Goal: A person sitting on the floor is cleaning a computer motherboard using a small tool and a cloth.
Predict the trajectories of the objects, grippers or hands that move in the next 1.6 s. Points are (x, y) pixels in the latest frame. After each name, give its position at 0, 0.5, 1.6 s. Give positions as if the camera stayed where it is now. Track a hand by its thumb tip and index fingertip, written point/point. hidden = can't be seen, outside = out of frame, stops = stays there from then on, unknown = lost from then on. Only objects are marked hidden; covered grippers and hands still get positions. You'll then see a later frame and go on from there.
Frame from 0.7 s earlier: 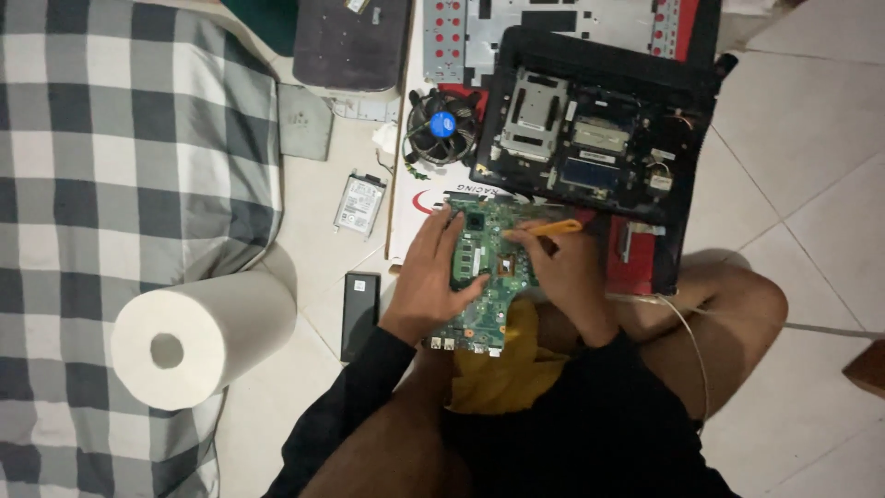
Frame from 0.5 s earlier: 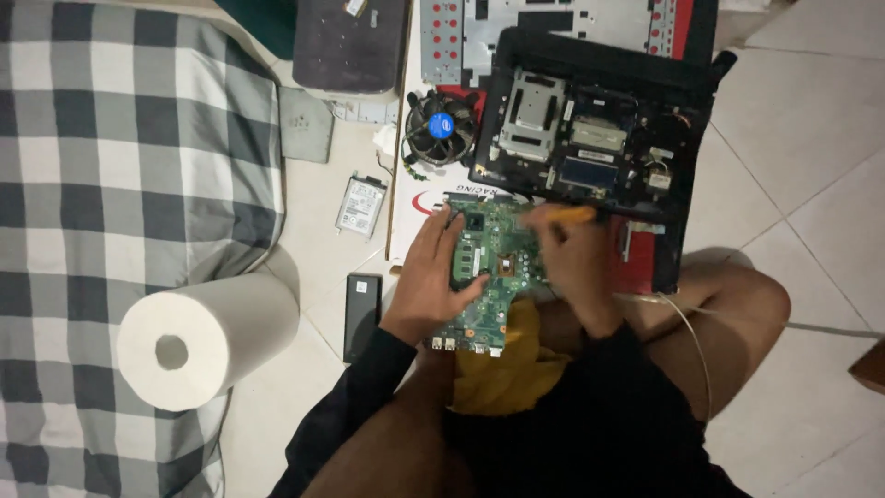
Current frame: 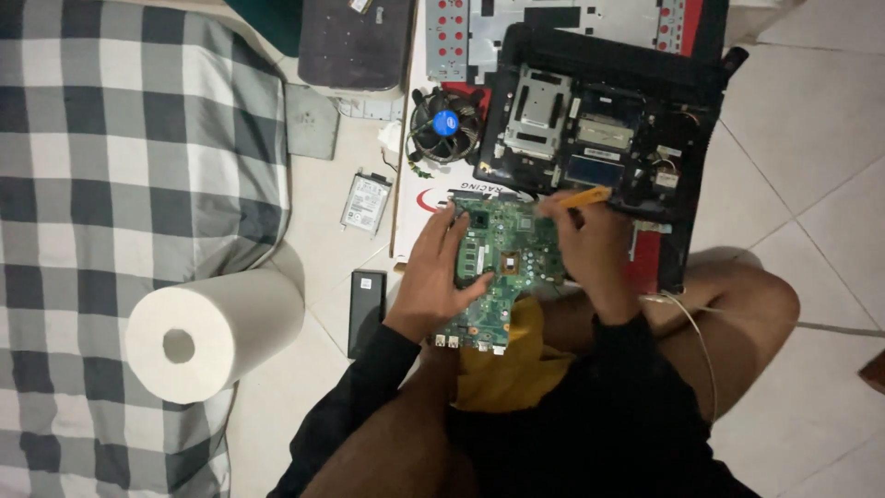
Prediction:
small orange-handled brush: (575, 199) (585, 202) (575, 257)
right hand: (542, 212)/(536, 213) (556, 221)/(539, 219) (548, 269)/(541, 266)

